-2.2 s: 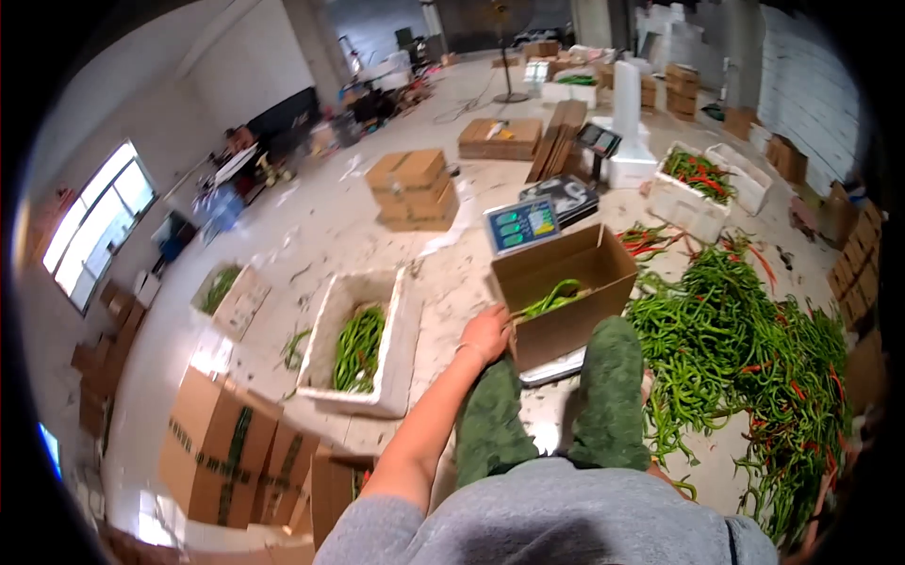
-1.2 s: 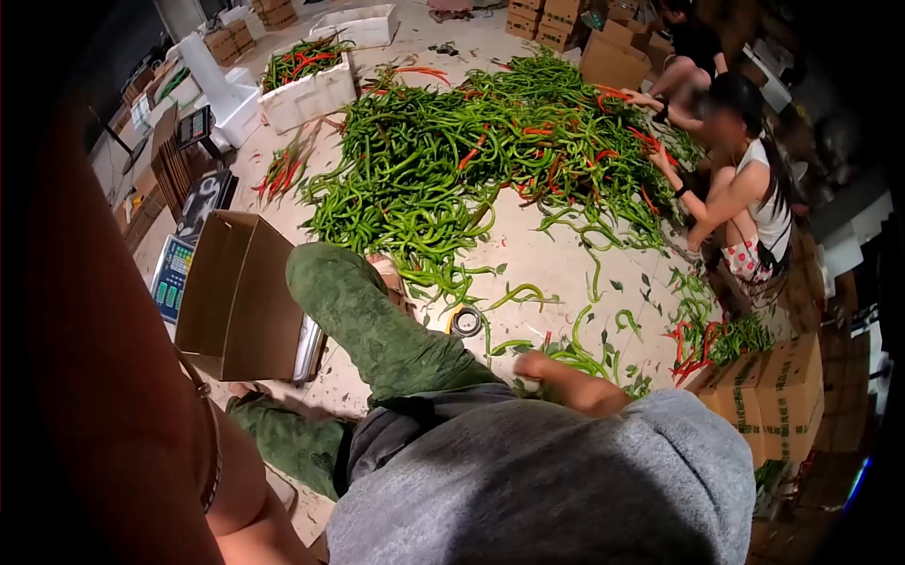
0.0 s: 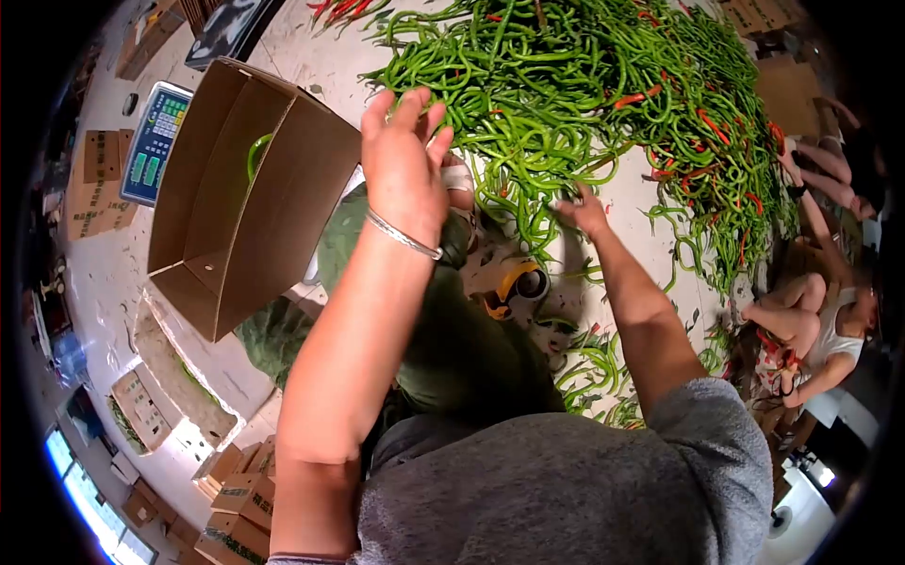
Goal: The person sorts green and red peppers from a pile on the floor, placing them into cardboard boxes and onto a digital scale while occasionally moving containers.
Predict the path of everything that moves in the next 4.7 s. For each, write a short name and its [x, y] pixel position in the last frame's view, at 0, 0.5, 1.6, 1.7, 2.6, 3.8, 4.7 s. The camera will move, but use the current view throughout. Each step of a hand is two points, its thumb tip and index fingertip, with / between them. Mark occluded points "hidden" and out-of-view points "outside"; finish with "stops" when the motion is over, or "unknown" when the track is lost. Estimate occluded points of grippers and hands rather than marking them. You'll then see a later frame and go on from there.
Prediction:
bunch of green peppers: hidden [515, 122] [516, 130] [522, 129] [752, 76] hidden [208, 250]
left hand: [409, 98]/[398, 94] [427, 65]/[438, 65] [445, 54]/[462, 52] [441, 59]/[457, 55] [145, 281]/[142, 236] [103, 354]/[96, 333] [104, 342]/[98, 325]
right hand: [559, 203]/[572, 184] [497, 143]/[508, 109] [513, 149]/[515, 124] [521, 149]/[524, 124] [749, 69]/[720, 11] unknown

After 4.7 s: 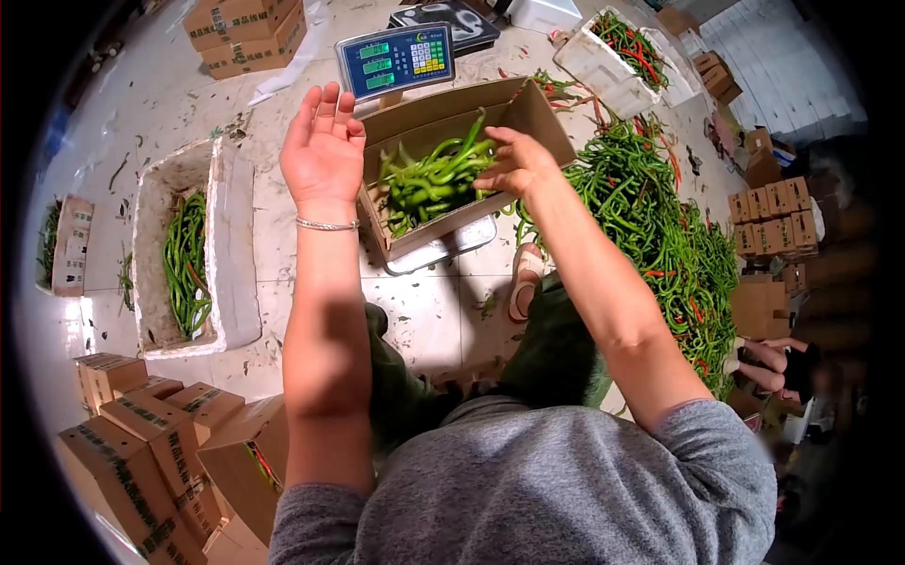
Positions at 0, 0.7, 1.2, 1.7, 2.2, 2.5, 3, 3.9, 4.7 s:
bunch of green peppers: [436, 177] [409, 155] [427, 179] [426, 172] stops
long curved green pepper: hidden hidden hidden hidden [430, 139] [445, 90] [446, 73] outside [232, 64]
left hand: [303, 109]/[319, 91] [284, 103]/[297, 86] [276, 77]/[290, 67] [277, 69]/[293, 57] [285, 65]/[298, 56] [288, 65]/[298, 56] [280, 76]/[292, 65] [381, 69]/[377, 48] [264, 61]/[257, 56]
right hand: [487, 127]/[490, 141] [445, 130]/[430, 120] [464, 178]/[456, 184] [427, 200]/[416, 206] [450, 136]/[436, 131] [494, 75]/[479, 70] [480, 34]/[470, 38] outside [359, 9]/outside

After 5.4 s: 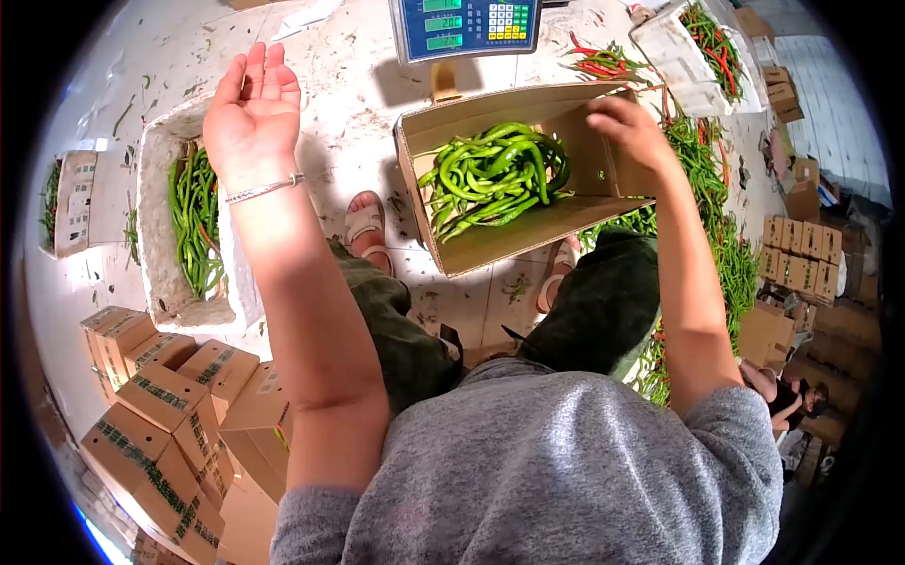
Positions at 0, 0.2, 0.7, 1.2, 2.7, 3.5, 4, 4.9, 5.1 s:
small bunch of green peppers: hidden hidden hidden hidden hidden [623, 340] [692, 296] [684, 307] [681, 330]
bunch of curled green peppers: hidden hidden hidden hidden hidden hidden hidden [668, 345] [694, 353]
left hand: [238, 66]/[246, 58] [252, 67]/[260, 54] [262, 70]/[273, 51] [303, 57]/[329, 33] [719, 332]/[721, 320] [703, 319]/[698, 317] [687, 304]/[687, 296] [688, 312]/[687, 308] [690, 334]/[686, 328]
right hand: [594, 119]/[592, 105] [537, 164]/[524, 143] [579, 168]/[562, 160] [492, 208]/[478, 187] [580, 382]/[579, 383] [621, 356]/[619, 349] [652, 327]/[654, 322] [676, 351]/[674, 346] [701, 361]/[698, 352]

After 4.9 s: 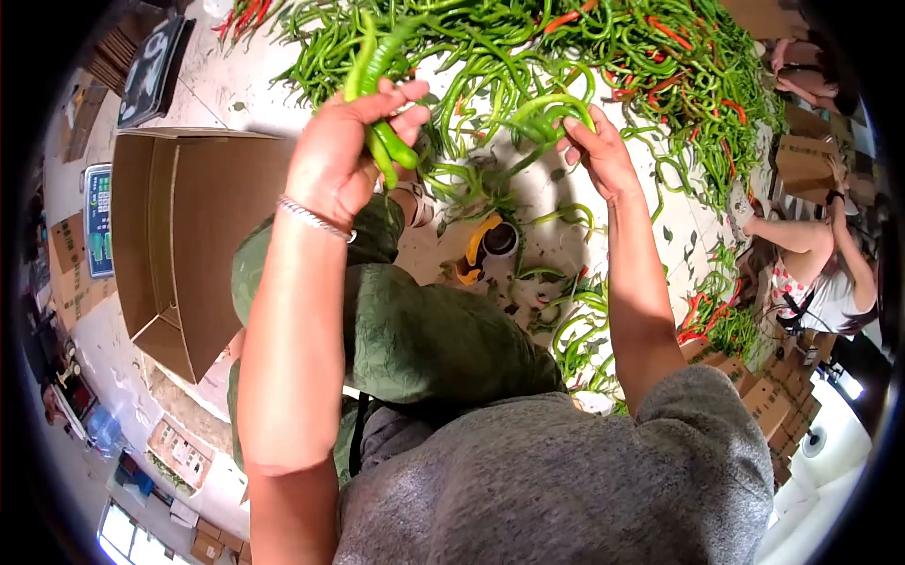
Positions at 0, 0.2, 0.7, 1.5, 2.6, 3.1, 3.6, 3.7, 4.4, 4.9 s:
small bunch of green peppers: [372, 102] [400, 138] [196, 301] hidden hidden hidden hidden hidden hidden hidden
bunch of curled green peppers: [544, 124] [515, 120] [197, 270] hidden hidden hidden hidden hidden hidden hidden
curved light green pepper: hidden hidden hidden hidden hidden hidden hidden [440, 179] [455, 139] [399, 88]
small bunch of green peppers: hidden hidden hidden hidden hidden hidden [423, 152] [445, 190] [456, 118] [390, 118]
left hand: [391, 94]/[392, 89] [420, 121]/[424, 113] [222, 256]/[216, 170] [139, 149]/[142, 128] [296, 74]/[308, 63] [301, 71]/[312, 61] [272, 77]/[282, 66] [266, 84]/[278, 72] [371, 118]/[384, 109] [421, 145]/[398, 97]
right hand: [568, 120]/[565, 113] [550, 117]/[534, 103] [151, 384]/[129, 202] [510, 199]/[510, 195] [511, 212]/[504, 204] [453, 146]/[451, 150] [411, 171]/[424, 157] [422, 160]/[425, 159] [475, 84]/[450, 92] [391, 114]/[383, 100]

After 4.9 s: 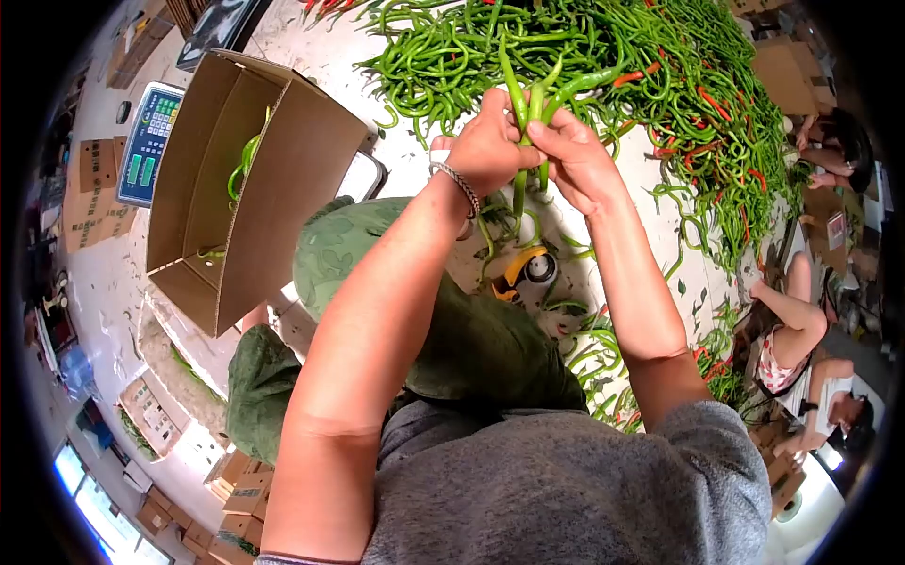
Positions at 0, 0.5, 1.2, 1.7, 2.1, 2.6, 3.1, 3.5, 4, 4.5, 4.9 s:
curved light green pepper: [537, 102] [533, 76] [402, 71] [446, 24] [446, 30] [469, 67] [533, 144] [474, 82] [506, 38] [548, 38] [537, 37]
small bunch of green peppers: [523, 124] [533, 137] [581, 225] hidden hidden hidden hidden hidden hidden hidden hidden
bunch of long green peppers: hidden hidden hidden hidden hidden [550, 145] [548, 102] [496, 67] [522, 41] [556, 43] [545, 41]
left hand: [545, 154]/[530, 109] [517, 117]/[528, 99] [430, 72]/[423, 55] outside [454, 17]/[491, 13] [499, 45]/[509, 40] [574, 124]/[571, 119] [527, 67]/[522, 69] [528, 37]/[537, 50] [561, 40]/[565, 53] [551, 41]/[558, 50]
right hand: [531, 121]/[519, 107] [532, 109]/[517, 90] [583, 230]/[577, 225] [516, 138]/[523, 129] [510, 125]/[530, 124] [553, 146]/[546, 137] [543, 164]/[569, 115] [578, 154]/[579, 147] [566, 122]/[586, 105] [564, 150]/[571, 141] [577, 121]/[566, 112]

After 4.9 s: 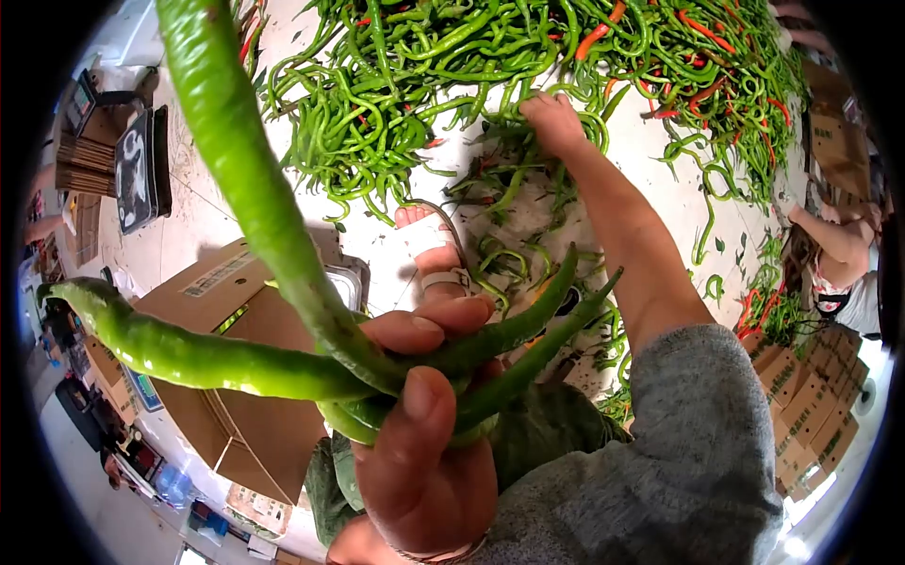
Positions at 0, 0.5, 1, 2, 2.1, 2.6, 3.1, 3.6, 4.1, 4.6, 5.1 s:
curved light green pepper: [356, 424] [351, 452] [353, 450] [416, 434] [419, 432] [383, 435] [343, 450] [326, 437] outside hidden hidden
bunch of long green peppers: [382, 374] [374, 403] [372, 404] [432, 395] [439, 389] [416, 380] [371, 405] [346, 395] outside outside [204, 517]
large bunch of green peppers: [534, 138] [539, 142] [582, 160] [619, 210] [604, 200] [575, 177] [587, 186] [609, 189] [829, 381] hidden outside
left hand: [389, 387]/[425, 322] [382, 418]/[420, 344] [366, 422]/[401, 348] [414, 401]/[453, 326] [417, 398]/[462, 321] [406, 379]/[437, 320] [367, 403]/[397, 347] [360, 379]/[380, 337] outside outside [215, 520]/[204, 502]
right hand: [548, 123]/[530, 116] [541, 126]/[538, 114] [581, 146]/[585, 132] [620, 199]/[621, 183] [598, 190]/[599, 179] [582, 181]/[588, 191] [597, 196]/[612, 193] [616, 185]/[622, 177] unknown

